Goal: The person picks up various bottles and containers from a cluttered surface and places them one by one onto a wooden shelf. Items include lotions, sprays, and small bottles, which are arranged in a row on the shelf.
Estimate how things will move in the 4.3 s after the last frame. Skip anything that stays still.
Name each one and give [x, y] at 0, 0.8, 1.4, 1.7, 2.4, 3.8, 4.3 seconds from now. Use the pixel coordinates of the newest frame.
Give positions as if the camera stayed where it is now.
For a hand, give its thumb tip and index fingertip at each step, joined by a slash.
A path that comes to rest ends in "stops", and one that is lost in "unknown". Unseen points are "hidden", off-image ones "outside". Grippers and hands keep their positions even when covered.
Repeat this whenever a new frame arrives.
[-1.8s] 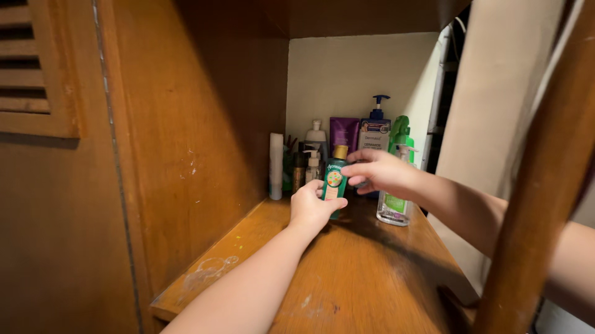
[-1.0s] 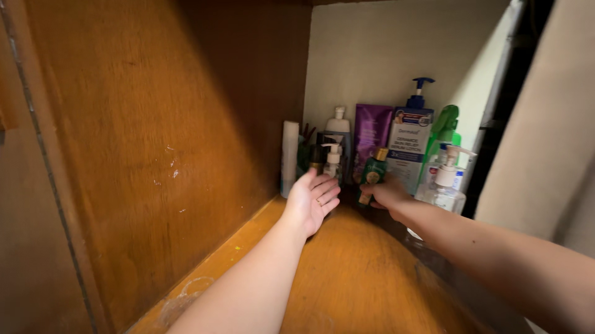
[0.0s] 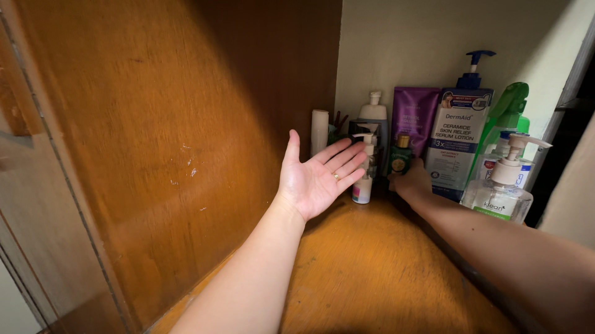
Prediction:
left hand: [290, 130]/[349, 139] [297, 131]/[354, 144] [293, 122]/[359, 131] [274, 137]/[356, 144] [136, 322]/[335, 309] unknown
right hand: [390, 176]/[407, 166] [390, 173]/[408, 165] [422, 151]/[402, 162] [541, 171]/[437, 184] outside outside outside

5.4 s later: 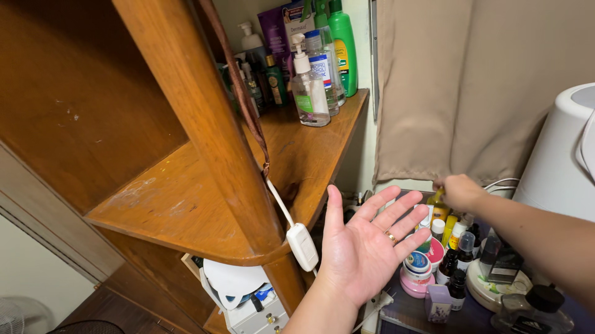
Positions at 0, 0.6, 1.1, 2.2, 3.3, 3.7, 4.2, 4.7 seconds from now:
yellow oil bottle with yellow cap: [437, 208] [455, 184] hidden hidden outside outside [64, 140] [154, 105]
left hand: [327, 187]/[398, 189] [326, 191]/[382, 190] [377, 237]/[385, 232] [199, 321]/[210, 261] [118, 195]/[130, 175] [149, 168]/[149, 150] [191, 145]/[188, 133] [229, 115]/[223, 107]
right hand: [442, 199]/[437, 189] [455, 134]/[455, 127] [432, 141]/[423, 138] [274, 114]/[269, 122] [266, 136]/[263, 147] [252, 139]/[248, 149] [234, 126]/[233, 136] [226, 111]/[230, 109]

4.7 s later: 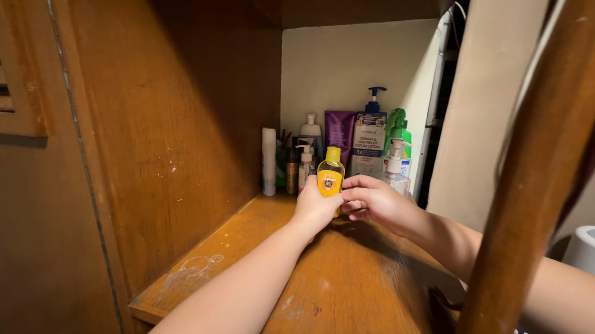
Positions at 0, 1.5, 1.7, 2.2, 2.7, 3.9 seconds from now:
left hand: [343, 195]/[328, 184] [301, 173]/[309, 173] [298, 171]/[307, 171] [297, 162]/[311, 164] [278, 143]/[312, 152] outside
right hand: [347, 191]/[342, 188] [324, 179]/[332, 169] [325, 178]/[333, 170] [327, 172]/[335, 166] [421, 172]/[378, 185] outside

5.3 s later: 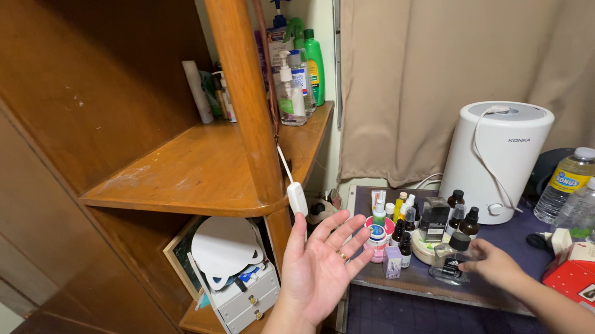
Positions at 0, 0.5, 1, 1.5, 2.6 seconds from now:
clear Adidas cologne bottle with black cap: [452, 262] [453, 259] [387, 220] [278, 199] [177, 145]
left hand: [298, 213]/[346, 213] [353, 243]/[363, 243] [396, 267]/[345, 218] [278, 227]/[222, 187] [145, 155]/[142, 144]
right hand: [457, 266]/[464, 247] [456, 258]/[461, 251] [394, 218]/[401, 216] [262, 208]/[269, 197] [170, 152]/[177, 147]

